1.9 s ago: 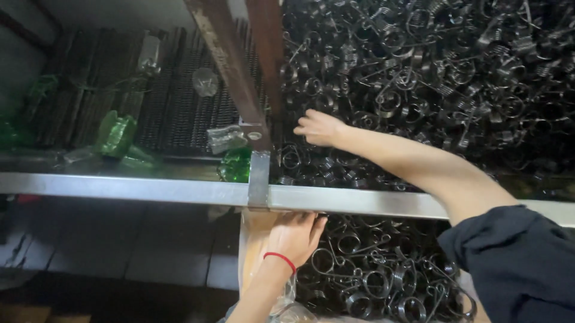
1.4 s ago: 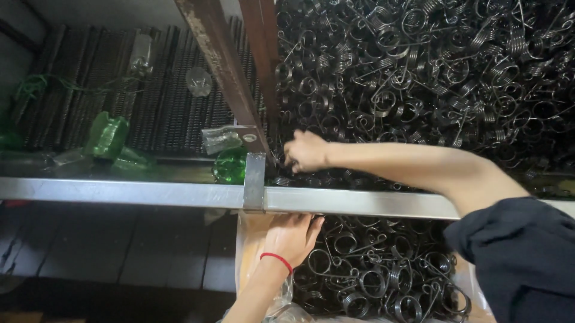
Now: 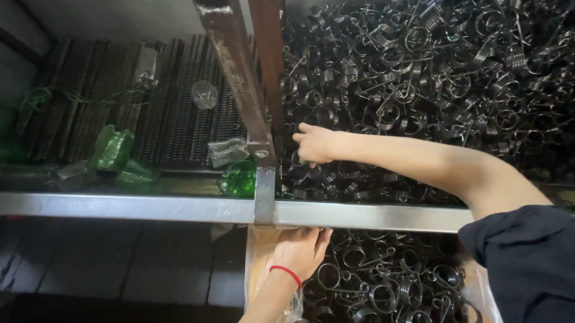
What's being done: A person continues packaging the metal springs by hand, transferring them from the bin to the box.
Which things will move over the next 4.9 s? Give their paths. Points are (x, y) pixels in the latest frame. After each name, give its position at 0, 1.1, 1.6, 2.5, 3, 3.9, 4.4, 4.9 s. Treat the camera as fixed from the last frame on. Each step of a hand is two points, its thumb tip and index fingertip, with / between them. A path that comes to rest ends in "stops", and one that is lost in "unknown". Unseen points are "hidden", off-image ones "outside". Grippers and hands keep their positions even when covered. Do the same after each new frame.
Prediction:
dark metal torsion spring: hidden (310, 158) (307, 153) (426, 148) (446, 275) (441, 280) hidden hidden
right hand: (313, 169)/(310, 162) (322, 167)/(311, 165) (308, 160)/(305, 152) (422, 163)/(422, 168) (438, 291)/(447, 298) (436, 293)/(445, 301) (433, 197)/(442, 197) (332, 173)/(331, 165)

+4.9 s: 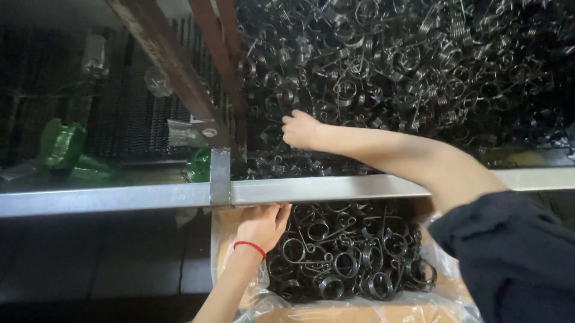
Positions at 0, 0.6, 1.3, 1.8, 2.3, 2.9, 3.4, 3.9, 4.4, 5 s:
dark metal torsion spring: hidden (313, 109) (363, 76) (321, 133) (322, 132) (319, 122) (327, 98) (340, 106) (402, 145) (381, 223)
left hand: (286, 208)/(279, 216) (288, 214)/(281, 220) (290, 211)/(280, 217) (287, 212)/(279, 217) (286, 214)/(279, 217) (288, 211)/(278, 217) (297, 221)/(288, 230) (321, 151)/(310, 145) (317, 146)/(306, 137) (311, 145)/(301, 146)
right hand: (295, 146)/(293, 138) (323, 100)/(314, 111) (372, 66)/(361, 76) (323, 143)/(329, 137) (311, 126)/(316, 123) (314, 127)/(320, 127) (323, 105)/(326, 112) (336, 101)/(342, 115) (410, 132)/(406, 144) (381, 220)/(384, 220)

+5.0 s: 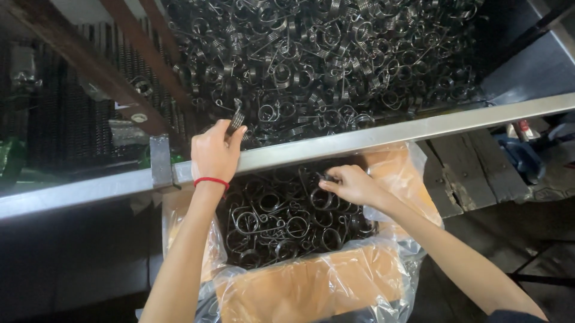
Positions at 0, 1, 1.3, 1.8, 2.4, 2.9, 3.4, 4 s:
dark metal torsion spring: (236, 120) (232, 112) (232, 97) (238, 114) (232, 118) (237, 122) (231, 108) (219, 88)
dark metal torsion spring: hidden hidden (254, 113) (265, 106) (314, 190) (353, 212) hidden hidden
dark metal torsion spring: hidden hidden hidden hidden hidden hidden (255, 128) (272, 117)
left hand: (243, 129)/(235, 131) (239, 124)/(234, 125) (234, 108)/(234, 112) (243, 119)/(244, 136) (237, 128)/(232, 130) (244, 131)/(235, 132) (228, 115)/(230, 121) (215, 102)/(225, 115)
right hand: (322, 188)/(327, 189) (303, 170)/(301, 170) (251, 130)/(259, 118) (268, 117)/(267, 102) (320, 209)/(323, 195) (343, 223)/(354, 231) (305, 174)/(304, 171) (270, 132)/(276, 125)

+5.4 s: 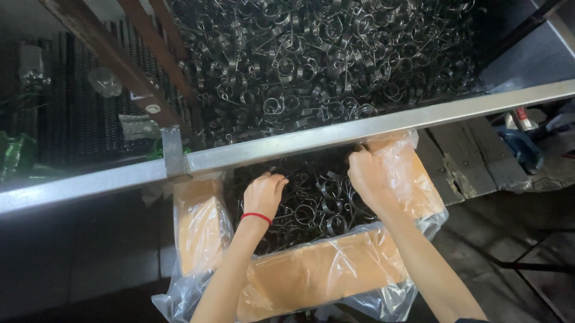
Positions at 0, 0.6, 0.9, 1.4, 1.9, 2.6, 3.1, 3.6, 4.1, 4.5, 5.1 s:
dark metal torsion spring: hidden hidden hidden hidden hidden (247, 81) (231, 57) (256, 96) (254, 117) (264, 117) (274, 74)
left hand: (287, 181)/(283, 183) (294, 171)/(290, 175) (294, 175)/(288, 177) (234, 187)/(230, 188) (231, 193)/(225, 200) (235, 196)/(226, 207) (233, 195)/(224, 207) (234, 194)/(226, 205) (234, 193)/(227, 203) (234, 194)/(227, 199) (235, 192)/(229, 194)
right hand: (354, 168)/(355, 167) (353, 168)/(352, 167) (352, 170)/(352, 171) (268, 119)/(267, 118) (235, 109)/(237, 109) (253, 73)/(246, 74) (244, 69)/(251, 62) (257, 95)/(278, 106) (247, 125)/(270, 109) (266, 117)/(270, 110) (263, 64)/(262, 66)

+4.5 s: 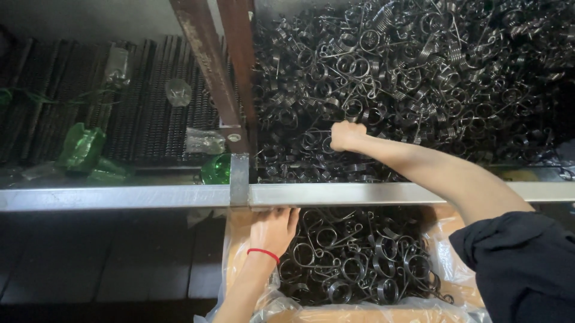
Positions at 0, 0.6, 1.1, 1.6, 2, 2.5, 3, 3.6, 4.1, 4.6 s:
dark metal torsion spring: (331, 142) (370, 107) (367, 256) (350, 245) (370, 232) hidden hidden hidden hidden hidden
dark metal torsion spring: hidden hidden hidden hidden hidden hidden hidden (313, 149) (375, 108) (347, 263)
dark metal torsion spring: hidden hidden hidden hidden hidden hidden hidden hidden (388, 112) (357, 265)
left hand: (297, 212)/(288, 215) (299, 210)/(291, 211) (292, 215)/(294, 219) (313, 236)/(319, 236) (311, 206)/(308, 202) (309, 215)/(314, 206) (305, 214)/(299, 214) (301, 218)/(290, 221) (305, 220)/(295, 230) (341, 255)/(353, 256)
right hand: (334, 142)/(338, 135) (364, 96)/(359, 98) (363, 257)/(353, 247) (369, 234)/(358, 220) (375, 247)/(370, 214) (361, 241)/(361, 237) (362, 163)/(357, 159) (309, 151)/(317, 139) (390, 101)/(387, 123) (365, 269)/(350, 251)

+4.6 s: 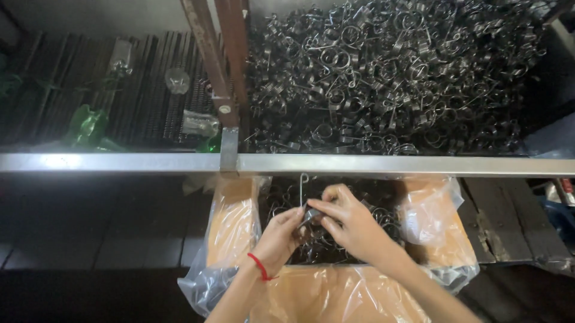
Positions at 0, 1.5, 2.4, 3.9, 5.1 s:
dark metal torsion spring: (308, 216) (309, 220) (282, 186) hidden hidden
dark metal torsion spring: (316, 218) (348, 232) (315, 206) hidden hidden
dark metal torsion spring: hidden hidden hidden (263, 134) (275, 122)
left hand: (303, 210)/(315, 212) (297, 214)/(303, 221) (282, 188)/(287, 188) (287, 190)/(268, 189) (283, 191)/(267, 189)
right hand: (322, 220)/(309, 203) (351, 226)/(341, 222) (327, 204)/(331, 209) (265, 135)/(262, 134) (272, 119)/(279, 126)

